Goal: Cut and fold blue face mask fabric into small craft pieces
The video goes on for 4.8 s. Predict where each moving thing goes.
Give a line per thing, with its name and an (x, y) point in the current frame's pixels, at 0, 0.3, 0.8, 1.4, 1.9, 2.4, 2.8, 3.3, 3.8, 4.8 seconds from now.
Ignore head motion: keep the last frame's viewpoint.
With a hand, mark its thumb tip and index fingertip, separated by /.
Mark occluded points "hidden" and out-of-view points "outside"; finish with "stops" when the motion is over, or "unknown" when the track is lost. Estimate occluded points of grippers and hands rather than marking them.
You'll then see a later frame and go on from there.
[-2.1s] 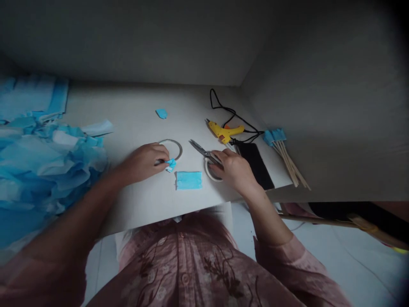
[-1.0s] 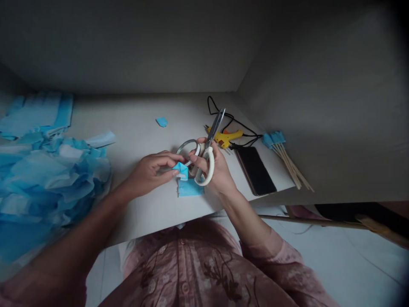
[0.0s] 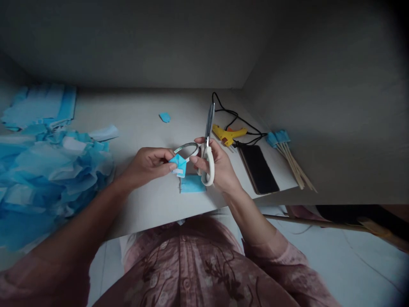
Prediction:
white-handled scissors: (208, 148) (204, 149) (202, 155) (184, 148) (196, 145) (196, 145) (215, 135) (214, 152) (198, 150) (214, 159)
thin white tape roll: (186, 153) (185, 153) (185, 161) (174, 137) (170, 143) (169, 144) (172, 144) (164, 138) (174, 144) (168, 150)
small folded blue fabric piece: (179, 165) (179, 166) (170, 158) (177, 152) (183, 161) (182, 160) (180, 158) (175, 150) (182, 159) (178, 157)
left hand: (180, 167)/(174, 170) (180, 167)/(173, 169) (172, 158)/(167, 162) (176, 154)/(176, 155) (178, 161)/(180, 165) (176, 160)/(179, 165) (174, 158)/(177, 161) (169, 152)/(171, 156) (176, 159)/(179, 162) (173, 155)/(173, 160)
right hand: (188, 156)/(196, 143) (185, 162)/(192, 145) (191, 165)/(194, 151) (174, 158)/(183, 142) (191, 153)/(194, 135) (194, 152)/(194, 137) (201, 147)/(204, 131) (203, 162)/(210, 144) (190, 159)/(196, 140) (219, 165)/(216, 159)

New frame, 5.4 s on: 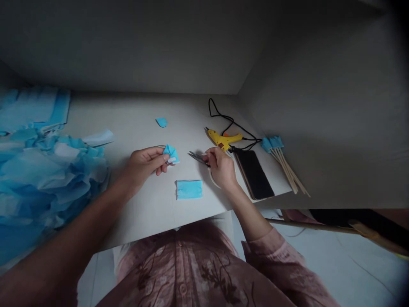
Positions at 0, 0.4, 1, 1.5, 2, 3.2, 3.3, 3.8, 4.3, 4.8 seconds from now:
small folded blue fabric piece: (171, 154) (179, 167) (177, 168) (178, 167) (176, 167) (172, 171) (171, 170) (172, 162) (182, 120) (177, 123)
left hand: (170, 156)/(171, 162) (179, 168)/(175, 172) (179, 171)/(173, 173) (179, 170)/(176, 171) (177, 169)/(175, 171) (176, 164)/(173, 167) (175, 162)/(172, 166) (170, 155)/(166, 158) (159, 129)/(165, 127) (163, 124)/(161, 123)
right hand: (209, 154)/(205, 155) (195, 163)/(189, 164) (188, 165)/(181, 166) (187, 168)/(180, 167) (183, 169)/(176, 165) (175, 172)/(174, 147) (174, 172)/(172, 150) (170, 166)/(169, 153) (189, 127)/(182, 120) (185, 122)/(182, 119)

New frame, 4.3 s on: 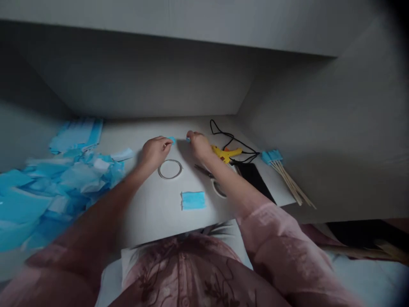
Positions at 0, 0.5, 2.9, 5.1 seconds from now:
small folded blue fabric piece: (188, 138) (184, 140) (174, 140) (174, 140)
rectangular blue mask fabric piece: (193, 200) (193, 200) (193, 200) (178, 166)
right hand: (193, 143)/(188, 138) (191, 139)/(188, 137) (215, 187)/(210, 182) (195, 169)/(186, 167)

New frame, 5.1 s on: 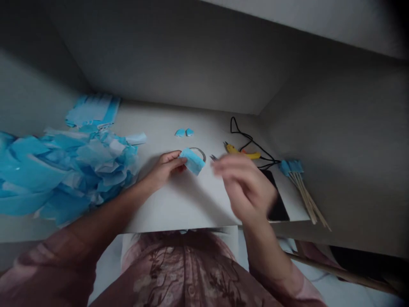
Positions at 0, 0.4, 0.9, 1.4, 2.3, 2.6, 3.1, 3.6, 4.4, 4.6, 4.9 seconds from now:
left hand: (187, 159)/(185, 164) (193, 165)/(189, 169) (192, 164)/(187, 171) (184, 150)/(194, 151) (187, 160)/(189, 145) (191, 161)/(190, 146) (192, 166)/(192, 146) (196, 165)/(198, 164) (191, 161)/(190, 166) (190, 160)/(190, 166) (186, 158)/(188, 162)
right hand: (217, 169)/(206, 165) (201, 157)/(197, 166) (202, 158)/(206, 157) (199, 166)/(196, 169) (198, 163)/(199, 164) (199, 162)/(201, 164) (197, 163)/(201, 147) (196, 164)/(198, 148) (197, 169)/(188, 166) (194, 170)/(187, 173) (194, 170)/(187, 169)

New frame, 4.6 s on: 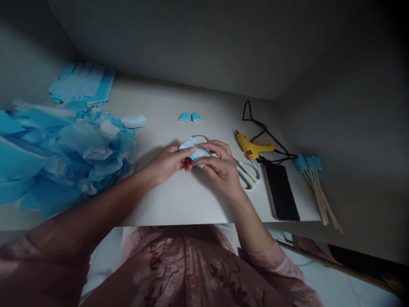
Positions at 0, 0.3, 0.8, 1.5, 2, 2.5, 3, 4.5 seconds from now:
rectangular blue mask fabric piece: (195, 150) (195, 147) (196, 147) (196, 145) (197, 148) (200, 149) (204, 148) (199, 160)
left hand: (197, 150)/(196, 157) (192, 148)/(194, 152) (196, 146)/(196, 155) (197, 154)/(196, 155) (200, 158)/(201, 151) (202, 161)/(202, 145) (201, 153)/(202, 149) (201, 153)/(195, 165)
right hand: (201, 162)/(192, 165) (200, 162)/(193, 161) (199, 162)/(193, 161) (199, 161)/(194, 161) (203, 156)/(204, 157) (204, 155)/(208, 148) (204, 156)/(207, 140) (206, 156)/(200, 157)

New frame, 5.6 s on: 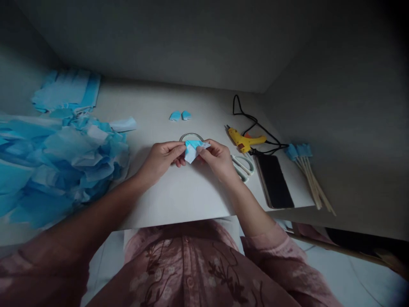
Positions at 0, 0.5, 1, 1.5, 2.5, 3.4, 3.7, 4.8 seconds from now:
rectangular blue mask fabric piece: (194, 150) (194, 152) (191, 152) (194, 152) (191, 153) (186, 144) (192, 156) (195, 162)
left hand: (190, 146)/(190, 153) (194, 151)/(187, 160) (192, 152)/(187, 152) (189, 149)/(186, 153) (192, 152)/(186, 158) (185, 145)/(183, 152) (193, 155)/(188, 158) (192, 162)/(190, 168)
right hand: (195, 146)/(199, 154) (194, 148)/(197, 154) (192, 151)/(195, 157) (193, 150)/(199, 157) (190, 153)/(191, 135) (237, 154)/(234, 145) (209, 154)/(210, 154) (211, 151)/(209, 149)

